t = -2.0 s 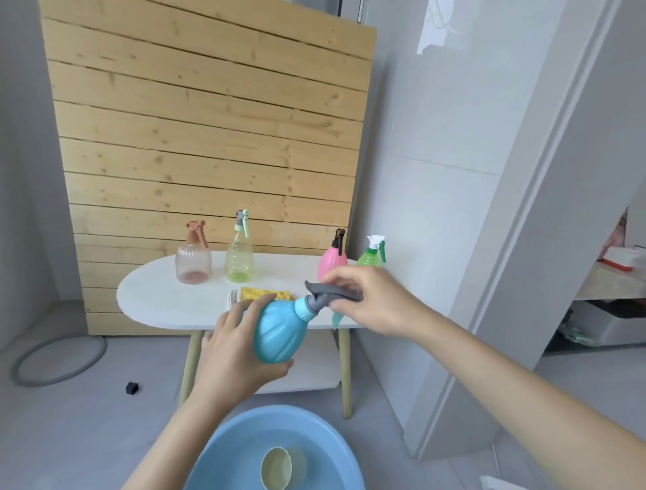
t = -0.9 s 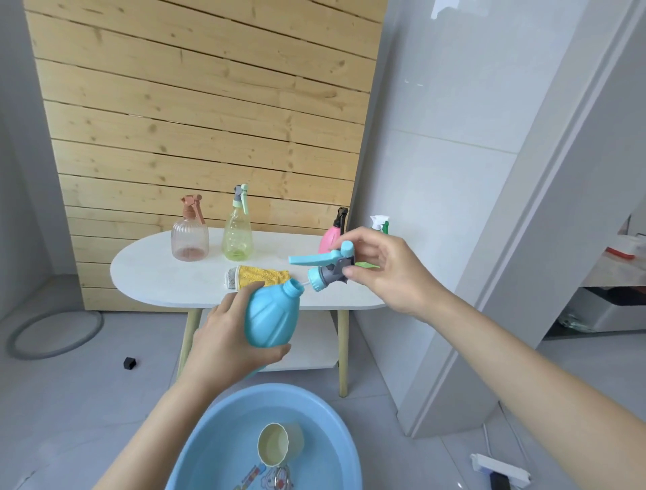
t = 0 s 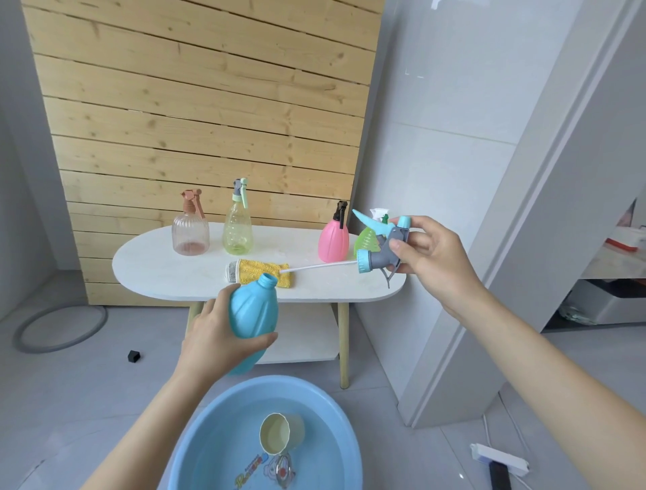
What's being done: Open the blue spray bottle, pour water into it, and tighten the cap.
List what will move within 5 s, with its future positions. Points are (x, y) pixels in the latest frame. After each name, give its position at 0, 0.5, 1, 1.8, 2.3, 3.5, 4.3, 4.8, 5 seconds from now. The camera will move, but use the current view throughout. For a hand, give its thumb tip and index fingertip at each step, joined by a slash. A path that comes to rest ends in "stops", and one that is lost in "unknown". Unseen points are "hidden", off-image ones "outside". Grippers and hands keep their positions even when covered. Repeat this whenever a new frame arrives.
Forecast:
blue spray bottle body: (252, 318) (260, 311) (277, 306) (271, 303) (295, 308) (313, 425) (294, 456) stops
gray and blue spray head with tube: (384, 256) (373, 271) (340, 283) (333, 285) stops
cream mug with copper ring handle: (282, 432) (282, 432) (282, 432) (282, 432) (282, 432) (282, 432) (253, 421) (235, 429) (230, 427)
left hand: (281, 337)/(245, 288) (284, 318)/(250, 296) (300, 311)/(268, 293) (296, 300)/(263, 291) (275, 278)/(279, 297) (261, 419)/(249, 410) (258, 439)/(249, 403) (231, 462)/(228, 420) (231, 452)/(218, 412)
right hand: (394, 240)/(391, 224) (381, 266)/(380, 264) (343, 282)/(348, 279) (338, 272)/(336, 264) (285, 311)/(299, 281) (303, 429)/(320, 410) (282, 460)/(307, 433) (277, 465)/(302, 436) (278, 465)/(304, 435)

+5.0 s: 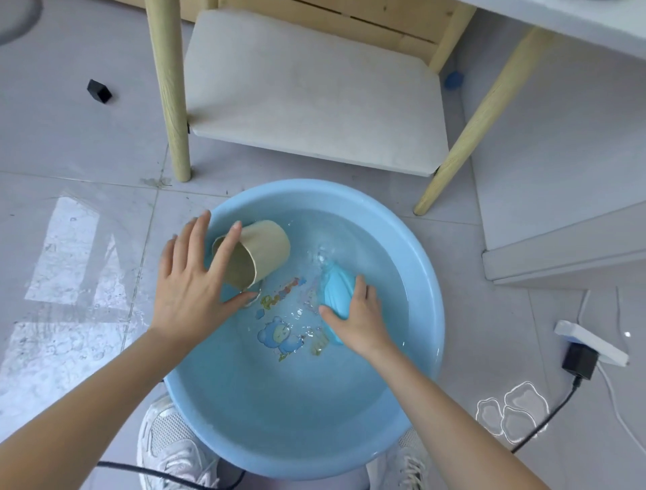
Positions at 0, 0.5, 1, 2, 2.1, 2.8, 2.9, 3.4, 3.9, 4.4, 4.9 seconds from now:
blue spray bottle body: (337, 296) (351, 292) (345, 293) stops
left hand: (253, 285)/(231, 225) (244, 298)/(210, 228) (241, 295)/(211, 228) (240, 287)/(211, 227) (240, 287)/(211, 227) (241, 287)/(212, 227) (240, 286)/(210, 227) (240, 284)/(211, 226) (240, 286)/(211, 226) stops
right hand: (320, 305)/(358, 273) (333, 304)/(373, 271) (326, 306)/(366, 276) stops

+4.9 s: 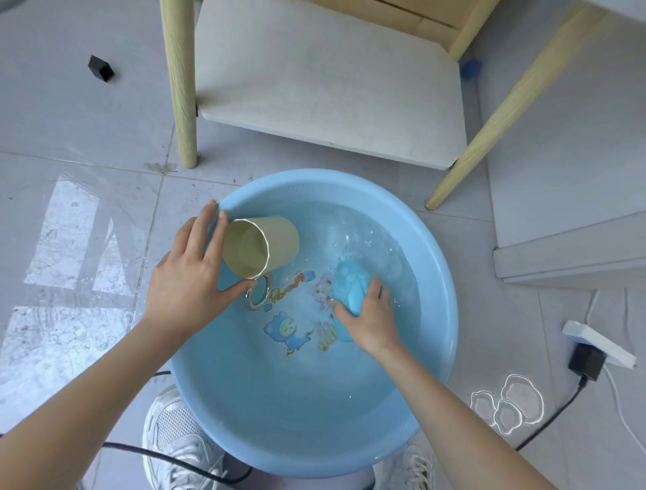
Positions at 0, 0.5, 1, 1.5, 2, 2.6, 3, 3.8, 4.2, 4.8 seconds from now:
blue spray bottle body: (351, 290) (350, 289) (351, 293) (360, 297) (380, 287) (569, 241) hidden hidden (151, 109) (119, 212)
cream mug with copper ring handle: (260, 245) (260, 245) (260, 245) (260, 245) (260, 245) (260, 245) (260, 245) (260, 245) (260, 245) (267, 260)
left hand: (252, 282)/(221, 216) (253, 283)/(221, 216) (252, 285)/(221, 216) (252, 288)/(221, 218) (278, 287)/(226, 207) (570, 438)/(458, 176) unknown
right hand: (331, 300)/(372, 273) (330, 300)/(371, 274) (326, 305)/(366, 283) (334, 303)/(375, 272) (353, 291)/(397, 259) (486, 299)/(637, 157) unknown

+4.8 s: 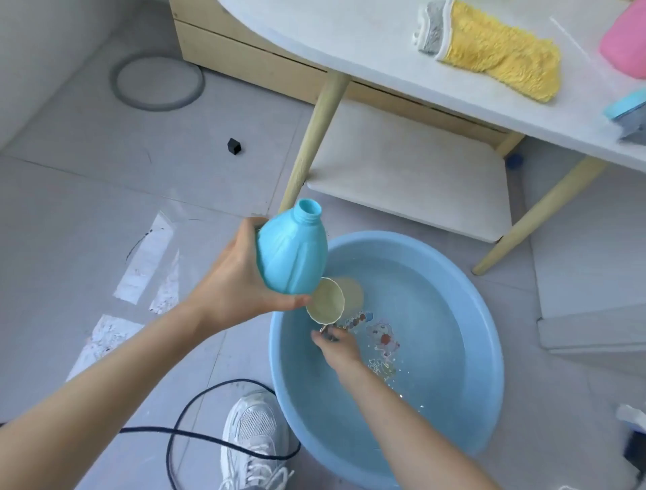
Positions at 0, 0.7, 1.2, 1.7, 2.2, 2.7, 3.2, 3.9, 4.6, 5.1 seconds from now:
blue spray bottle body: (293, 251) (307, 281) (339, 302) (342, 311) (339, 310) stops
cream mug with copper ring handle: (334, 299) (382, 329) (410, 306) (407, 309) (427, 324) (405, 298) (404, 291) stops
left hand: (310, 298)/(277, 224) (324, 325)/(292, 260) (349, 340)/(329, 275) (343, 334)/(328, 282) (338, 342)/(322, 285) (345, 339)/(324, 283) (344, 337)/(325, 281) (342, 341)/(324, 281) stops
right hand: (312, 333)/(322, 342) (400, 320)/(416, 340) (413, 313)/(425, 320) (417, 316)/(434, 339) (467, 345)/(460, 375) (440, 314)/(432, 340) (431, 301)/(432, 331) stops

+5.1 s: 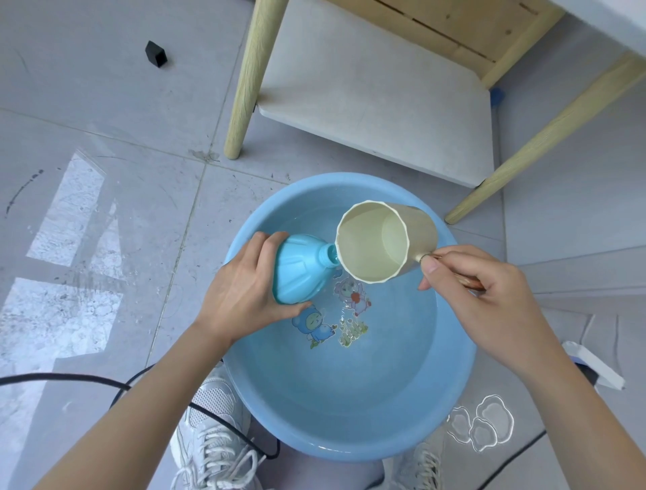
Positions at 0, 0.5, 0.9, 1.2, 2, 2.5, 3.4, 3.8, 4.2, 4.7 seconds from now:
right hand: (421, 264)/(421, 293) (420, 262)/(420, 292) (417, 263)/(420, 292) (424, 262)/(421, 290) (423, 261)/(418, 286) (416, 260)/(419, 286) (422, 259)/(418, 282) stops

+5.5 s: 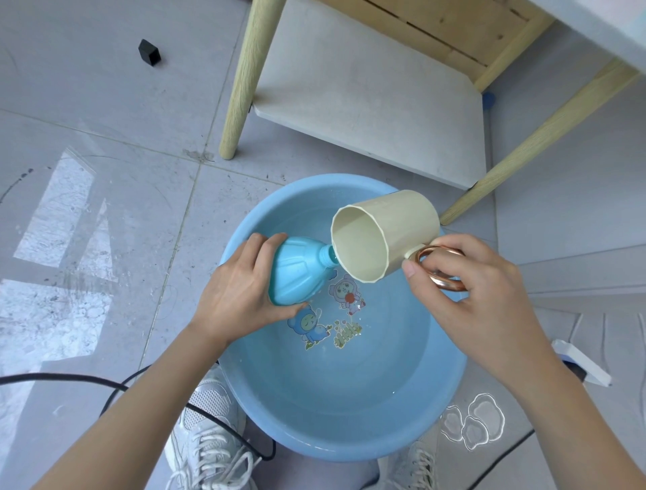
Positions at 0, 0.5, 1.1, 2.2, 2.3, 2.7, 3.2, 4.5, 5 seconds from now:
cream mug with copper ring handle: (385, 234) (385, 234) (384, 232) (382, 226) (381, 225) (420, 222) (394, 264) (390, 264) (392, 252)
right hand: (412, 263)/(415, 281) (410, 265)/(414, 282) (405, 269)/(414, 285) (395, 281)/(408, 295) (396, 283)/(409, 297) (429, 268)/(433, 287) (407, 277)/(407, 301) (408, 273)/(411, 300) (426, 269)/(424, 303)

